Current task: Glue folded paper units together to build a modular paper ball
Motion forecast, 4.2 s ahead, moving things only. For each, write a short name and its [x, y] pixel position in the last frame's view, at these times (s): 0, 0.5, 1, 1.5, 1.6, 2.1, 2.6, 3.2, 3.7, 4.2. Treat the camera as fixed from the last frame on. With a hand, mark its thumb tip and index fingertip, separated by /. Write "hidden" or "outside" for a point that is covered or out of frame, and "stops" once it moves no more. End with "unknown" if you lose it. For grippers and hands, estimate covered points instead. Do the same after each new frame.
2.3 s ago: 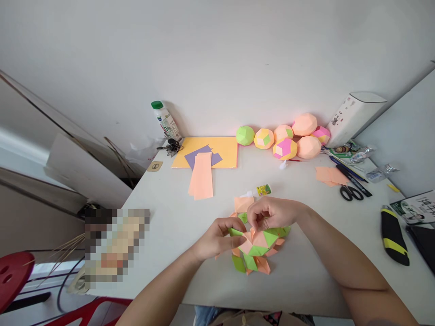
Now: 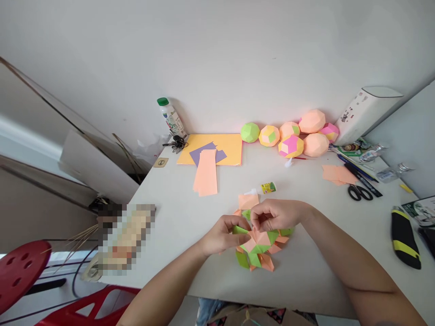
partly built green and peach paper ball: [257, 240] [255, 239] [253, 238] [252, 238] [252, 238] [251, 232] [244, 209] [242, 210] [243, 206] [247, 207]
left hand: [249, 237]/[249, 234] [250, 236]/[250, 233] [250, 235]/[249, 233] [250, 235]/[248, 234] [249, 236]/[247, 235] [241, 219]/[247, 212] [239, 209]/[246, 198] [236, 205]/[242, 196] [233, 204]/[241, 192] [236, 210]/[228, 190]
right hand: [259, 231]/[258, 231] [258, 227]/[256, 227] [255, 227]/[253, 227] [252, 231]/[251, 228] [251, 231]/[251, 228] [251, 224]/[252, 220] [250, 202]/[253, 202] [248, 201]/[249, 199] [248, 205]/[249, 197] [251, 204]/[252, 203]

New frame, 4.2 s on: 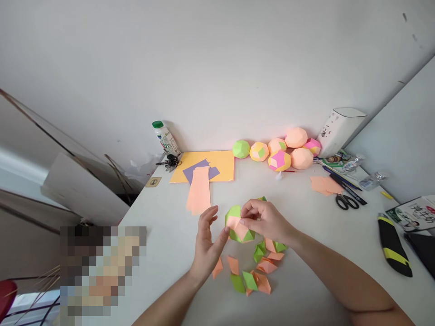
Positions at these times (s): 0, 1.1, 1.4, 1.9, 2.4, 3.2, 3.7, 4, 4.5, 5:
partly built green and peach paper ball: [239, 224] [230, 214] [226, 220] [226, 217] [218, 215] [217, 212] [218, 216] [216, 217] stops
small glue bottle with yellow label: [255, 203] [255, 203] [255, 203] [255, 203] [259, 201] [268, 189] [262, 217] [259, 218] [257, 215] [253, 218]
left hand: [228, 228]/[219, 208] [224, 225]/[235, 210] [227, 225]/[229, 210] [227, 224]/[232, 217] [220, 220]/[219, 218] [219, 213]/[215, 216] [217, 222]/[216, 228] [214, 222]/[212, 229] [214, 221]/[214, 229] [213, 220]/[211, 228]
right hand: [243, 220]/[243, 219] [240, 214]/[243, 215] [236, 219]/[240, 218] [236, 220]/[239, 222] [256, 198]/[254, 196] [266, 197]/[265, 185] [264, 222]/[260, 210] [261, 223]/[257, 210] [259, 220]/[256, 209] [256, 226]/[251, 213]

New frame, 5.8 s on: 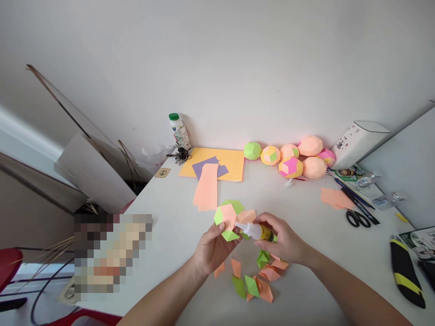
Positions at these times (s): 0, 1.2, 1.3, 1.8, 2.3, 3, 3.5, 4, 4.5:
small glue bottle with yellow label: [260, 233] [268, 229] [268, 230] [267, 232] [273, 220] [269, 221] [275, 221] stops
green folded paper unit: [247, 234] [247, 234] [247, 234] [247, 234] [247, 234] [247, 234] [245, 235] [248, 236] [257, 224]
small peach paper rectangle: [247, 216] [247, 216] [247, 216] [247, 216] [247, 216] [247, 216] [247, 216] [247, 216] [256, 238]
left hand: [226, 222]/[230, 227] [227, 224]/[225, 231] [226, 222]/[223, 231] [225, 222]/[224, 229] [220, 219]/[216, 226] [221, 218]/[218, 225] [222, 218]/[218, 225] [223, 219]/[220, 225] [225, 221]/[221, 228]
right hand: [259, 243]/[255, 228] [260, 237]/[259, 223] [261, 239]/[259, 224] [261, 242]/[257, 228] [267, 225]/[264, 215] [266, 224]/[260, 218] [252, 243]/[245, 244] [256, 237]/[254, 248] [263, 226]/[261, 229]

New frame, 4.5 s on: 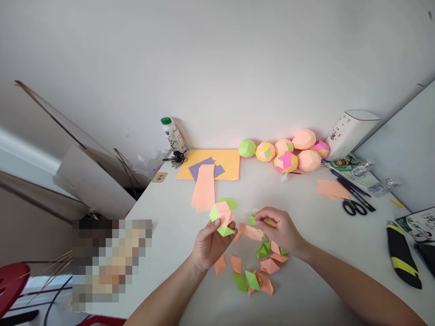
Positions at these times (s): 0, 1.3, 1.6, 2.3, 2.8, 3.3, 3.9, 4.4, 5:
partly built green and peach paper ball: [223, 216] [223, 214] [222, 212] [220, 213] [223, 214] [225, 214] [230, 220] [232, 220] [234, 221]
green folded paper unit: [254, 219] [256, 220] [264, 211] [250, 240] [252, 240] [251, 226] [249, 230] [247, 232] [246, 234]
small peach paper rectangle: [252, 233] [249, 235] [249, 235] [243, 220] [247, 216] stops
left hand: [221, 219]/[218, 226] [226, 214]/[226, 213] [224, 213]/[224, 213] [222, 212]/[220, 214] [225, 213]/[226, 211] [225, 216]/[223, 220] [230, 225]/[237, 218] [231, 227]/[241, 218] [233, 228]/[241, 220]
right hand: [259, 221]/[257, 224] [260, 220]/[259, 221] [269, 208]/[268, 210] [256, 241]/[253, 243] [259, 241]/[254, 244] [253, 227]/[252, 218] [251, 228]/[254, 227] [250, 230]/[252, 230] [251, 231]/[252, 233]

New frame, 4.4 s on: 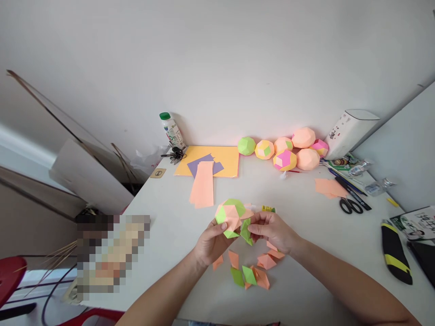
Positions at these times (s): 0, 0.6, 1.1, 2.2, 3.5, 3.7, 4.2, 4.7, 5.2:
partly built green and peach paper ball: [230, 216] [232, 218] [233, 219] [234, 220] [240, 220] stops
left hand: [230, 223]/[239, 214] [231, 224]/[239, 217] [234, 227]/[241, 221] [237, 228]/[244, 223] [239, 229]/[245, 227] [237, 226]/[243, 227] [239, 227]/[242, 231] [240, 233]/[245, 237] [241, 245]/[249, 234]
right hand: [248, 227]/[250, 227] [249, 227]/[250, 229] [248, 228]/[251, 231] [247, 230]/[246, 228] [251, 219]/[253, 228] [248, 231]/[246, 231] [246, 234]/[242, 231] [245, 234]/[245, 235] [249, 236]/[255, 240]

